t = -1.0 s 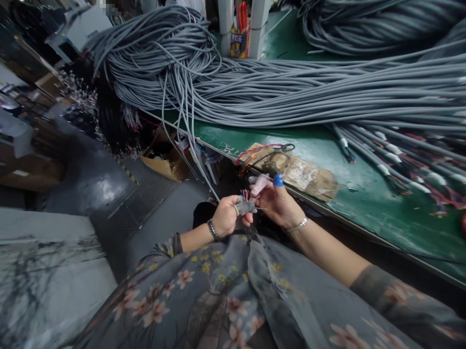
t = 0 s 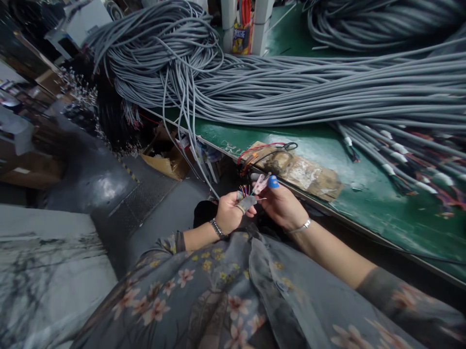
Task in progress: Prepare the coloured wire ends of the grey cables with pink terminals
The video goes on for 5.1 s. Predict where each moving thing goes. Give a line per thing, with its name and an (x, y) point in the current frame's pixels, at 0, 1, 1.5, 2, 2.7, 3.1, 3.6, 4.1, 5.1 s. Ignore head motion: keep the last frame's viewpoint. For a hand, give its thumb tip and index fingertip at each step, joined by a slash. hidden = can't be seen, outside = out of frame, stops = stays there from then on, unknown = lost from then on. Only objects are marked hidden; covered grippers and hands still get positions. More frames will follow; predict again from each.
grey cable with coloured wire ends: (208, 180) (207, 183) (208, 183) (208, 185) (210, 182) (209, 181) (208, 181) (206, 181) (197, 173)
left hand: (259, 196)/(251, 207) (254, 203)/(248, 213) (258, 209)/(251, 218) (261, 212)/(251, 219) (257, 202)/(253, 208) (259, 200)/(253, 205) (254, 201)/(250, 208) (255, 194)/(248, 201) (156, 304)/(195, 330)
right hand: (268, 176)/(254, 182) (261, 203)/(257, 201) (253, 201)/(252, 203) (246, 205)/(251, 205) (265, 186)/(257, 190) (269, 176)/(256, 185) (272, 172)/(258, 183) (265, 177)/(258, 184) (268, 200)/(261, 205)

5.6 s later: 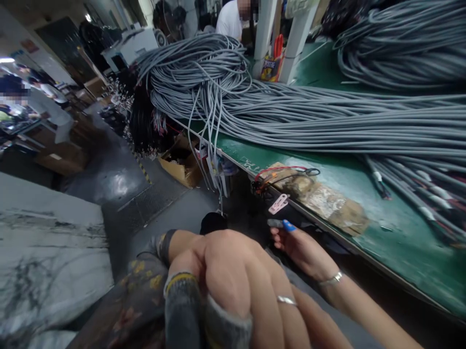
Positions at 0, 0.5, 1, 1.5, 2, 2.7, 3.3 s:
right hand: (277, 223)/(273, 226) (276, 223)/(274, 226) (273, 222)/(272, 224) (273, 223)/(273, 226) (272, 221)/(272, 224) (277, 223)/(271, 226) (376, 190)/(369, 194)

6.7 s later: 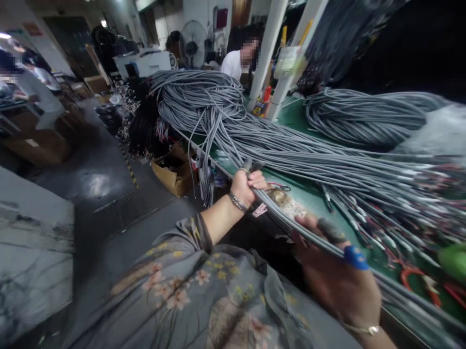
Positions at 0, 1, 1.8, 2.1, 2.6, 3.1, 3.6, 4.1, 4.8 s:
bunch of grey cables with taped ends: (268, 202) (219, 205) (210, 201) (207, 204) (213, 199) (210, 201) (212, 200) (213, 198) (217, 197)
left hand: (251, 164)/(249, 177) (245, 238)/(259, 221) (239, 224)/(226, 237) (241, 235)/(224, 243) (254, 227)/(247, 229) (249, 228)/(235, 231) (252, 226)/(239, 233) (251, 219)/(239, 223) (259, 224)/(248, 226)
right hand: (352, 239)/(324, 221) (247, 232)/(236, 223) (243, 230)/(239, 221) (237, 226)/(240, 232) (240, 227)/(242, 228) (241, 227)/(246, 229) (248, 221)/(252, 228) (246, 230)/(248, 235) (273, 208)/(257, 215)

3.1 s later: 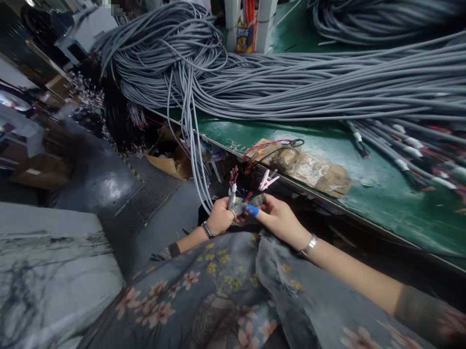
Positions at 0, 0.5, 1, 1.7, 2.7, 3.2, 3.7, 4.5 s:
left hand: (254, 207)/(241, 212) (257, 204)/(245, 213) (254, 196)/(243, 202) (265, 202)/(254, 205) (260, 207)/(247, 211) (262, 198)/(249, 205) (264, 198)/(250, 205) (261, 203)/(248, 207)
right hand: (244, 210)/(253, 207) (252, 201)/(259, 204) (250, 213)/(256, 215) (279, 176)/(262, 187) (279, 168)/(264, 182) (271, 174)/(262, 181) (271, 170)/(261, 176) (275, 168)/(263, 182)

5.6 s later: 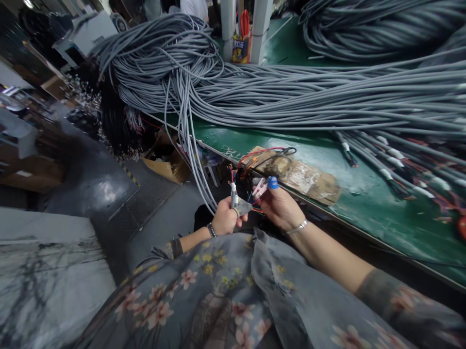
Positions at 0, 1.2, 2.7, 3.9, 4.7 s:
right hand: (266, 175)/(256, 182) (262, 183)/(258, 185) (269, 183)/(256, 186) (267, 195)/(254, 201) (263, 210)/(257, 206)

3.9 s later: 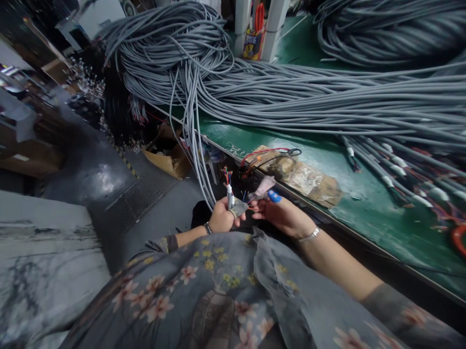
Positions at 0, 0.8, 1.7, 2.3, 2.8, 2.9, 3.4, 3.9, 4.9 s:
left hand: (251, 205)/(241, 211) (256, 203)/(246, 210) (255, 211)/(247, 220) (252, 203)/(245, 216) stops
right hand: (269, 193)/(255, 199) (264, 207)/(257, 204) (247, 204)/(251, 207) (250, 202)/(253, 204) (249, 201)/(256, 204) (247, 202)/(255, 204) stops

